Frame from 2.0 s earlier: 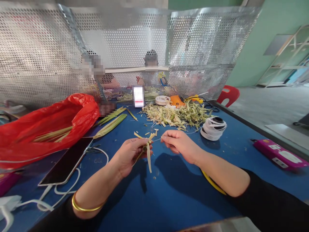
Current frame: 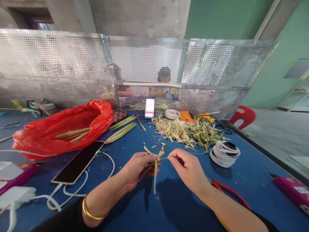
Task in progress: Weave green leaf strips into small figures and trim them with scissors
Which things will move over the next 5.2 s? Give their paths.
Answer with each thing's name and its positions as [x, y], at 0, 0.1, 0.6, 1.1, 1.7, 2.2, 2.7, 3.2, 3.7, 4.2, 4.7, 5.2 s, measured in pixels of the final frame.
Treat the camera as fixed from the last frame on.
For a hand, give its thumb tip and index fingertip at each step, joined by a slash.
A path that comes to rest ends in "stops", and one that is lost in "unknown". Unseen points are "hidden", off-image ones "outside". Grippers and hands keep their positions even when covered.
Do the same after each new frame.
woven green leaf figure: [156, 160] [157, 160] [158, 167] [164, 178] [161, 163] [161, 170] [167, 170] [159, 161] [157, 162] [159, 169] [168, 177] [155, 158]
thin white string: [164, 159] [165, 159] hidden hidden hidden hidden [180, 183] [163, 162] [165, 165] [167, 167] [169, 169] [161, 161]
left hand: [159, 157]/[160, 161] [160, 157]/[161, 162] [162, 161]/[163, 167] [169, 176]/[170, 183] [165, 160]/[162, 161] [166, 170]/[167, 170] [172, 171]/[170, 170] [164, 158]/[164, 159] [162, 166]/[165, 170] [164, 171]/[163, 173] [171, 180]/[170, 180] [160, 157]/[160, 157]
right hand: [170, 156]/[171, 164] [171, 157]/[170, 163] [169, 163]/[164, 167] [168, 162]/[168, 169] [164, 163]/[166, 170] [168, 166]/[166, 170] [166, 162]/[170, 168] [165, 162]/[169, 170] [168, 165]/[167, 174] [167, 166]/[167, 174] [166, 159]/[169, 166] [166, 166]/[167, 174]

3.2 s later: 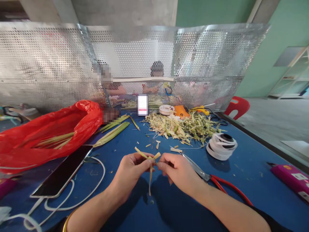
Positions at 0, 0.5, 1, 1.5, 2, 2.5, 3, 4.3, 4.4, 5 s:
woven green leaf figure: [152, 162] [149, 164] [152, 171] [161, 180] [147, 159] [154, 169] [156, 166] [147, 158] [148, 162] [152, 163]
thin white string: [155, 163] [158, 165] [161, 168] [163, 170] [154, 162] hidden hidden [153, 161] [154, 160] [158, 157]
left hand: [156, 159]/[157, 159] [155, 167]/[158, 171] [158, 172]/[157, 174] [165, 182]/[164, 182] [152, 157]/[153, 157] [159, 177]/[160, 185] [162, 167]/[161, 163] [153, 157]/[154, 158] [155, 160]/[156, 160] [155, 159]/[157, 160]
right hand: [158, 163]/[163, 171] [160, 167]/[159, 177] [159, 168]/[159, 177] [159, 159]/[163, 166] [160, 167]/[161, 175] [160, 166]/[163, 175] [162, 162]/[165, 169] [159, 165]/[159, 173] [159, 164]/[158, 173] [163, 154]/[162, 159]

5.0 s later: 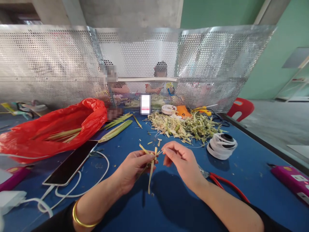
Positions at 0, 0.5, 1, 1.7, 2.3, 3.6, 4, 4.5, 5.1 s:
woven green leaf figure: [153, 159] [156, 159] [157, 162] [157, 163] [157, 164] [152, 156] [153, 158] [151, 153] [162, 177]
thin white string: [159, 153] hidden hidden hidden hidden [157, 156] [156, 162] [156, 157] [154, 164]
left hand: [156, 155]/[158, 156] [157, 155]/[157, 155] [159, 157]/[156, 161] [159, 157]/[157, 162] [161, 164]/[159, 161] [154, 153]/[153, 154] [157, 156]/[154, 156] [153, 154]/[153, 154] [159, 183]/[163, 177]
right hand: [164, 150]/[163, 155] [158, 158]/[160, 157] [154, 164]/[157, 157] [154, 166]/[158, 159] [155, 168]/[157, 162] [158, 159]/[161, 162] [160, 164]/[159, 172] [162, 162]/[158, 166] [163, 169]/[159, 173]

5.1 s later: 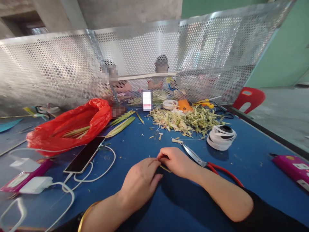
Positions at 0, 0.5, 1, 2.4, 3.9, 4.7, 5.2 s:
woven green leaf figure: [162, 166] [155, 165] [153, 163] [157, 163] [156, 160] stops
left hand: [158, 170]/[162, 166] [149, 159]/[149, 162] [151, 150]/[152, 156] [159, 156]/[158, 157] [155, 153]/[156, 155] [154, 151]/[156, 154] [154, 149]/[154, 152]
right hand: [162, 159]/[159, 163] [163, 161]/[159, 165] [158, 159]/[157, 164] [163, 150]/[157, 146] [160, 152]/[156, 148] [160, 155]/[156, 154] [163, 155]/[162, 157]

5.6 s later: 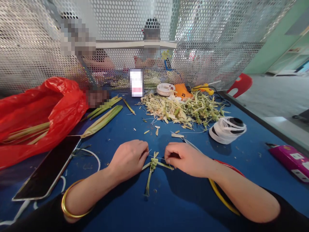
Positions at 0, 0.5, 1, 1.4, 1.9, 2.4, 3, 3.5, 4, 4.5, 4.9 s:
thin white string: [155, 157] [155, 154] [156, 150] [156, 153] [155, 153] [156, 153] [155, 149] [153, 155] [155, 154] [152, 154] [155, 152]
left hand: [146, 151]/[146, 156] [152, 149]/[151, 153] [155, 148]/[153, 155] [154, 152]/[151, 158] [156, 153]/[155, 157] [157, 159]/[158, 162] [158, 152]/[157, 160] [155, 153]/[156, 153] [149, 155]/[154, 156] [148, 152]/[152, 154] [151, 153]/[154, 156]
right hand: [169, 160]/[170, 164] [163, 158]/[164, 162] [161, 159]/[163, 163] [161, 161]/[164, 165] [157, 154]/[160, 159] [158, 149]/[158, 155] [158, 150]/[159, 154] [157, 159]/[159, 164] [160, 154]/[152, 148] stops

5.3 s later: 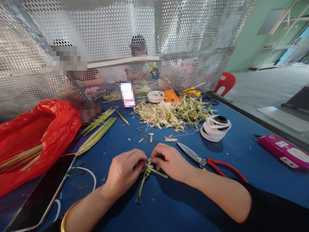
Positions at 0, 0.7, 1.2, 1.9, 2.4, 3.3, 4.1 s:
woven green leaf figure: [148, 169] [145, 169] [142, 172] [142, 176] [137, 146] [139, 153] [143, 160]
thin white string: [148, 162] [144, 156] [137, 149] [142, 164] [136, 138] [148, 139] hidden
left hand: [143, 160]/[147, 164] [141, 155]/[140, 159] [143, 152]/[140, 157] [141, 153]/[142, 155] [142, 157]/[143, 141] [143, 151]/[145, 150] [143, 159]/[145, 164]
right hand: [154, 160]/[154, 164] [158, 168]/[158, 173] [148, 166]/[153, 171] [140, 168]/[145, 170] [141, 135]/[145, 138] [155, 130]/[156, 123] [141, 169]/[139, 158]

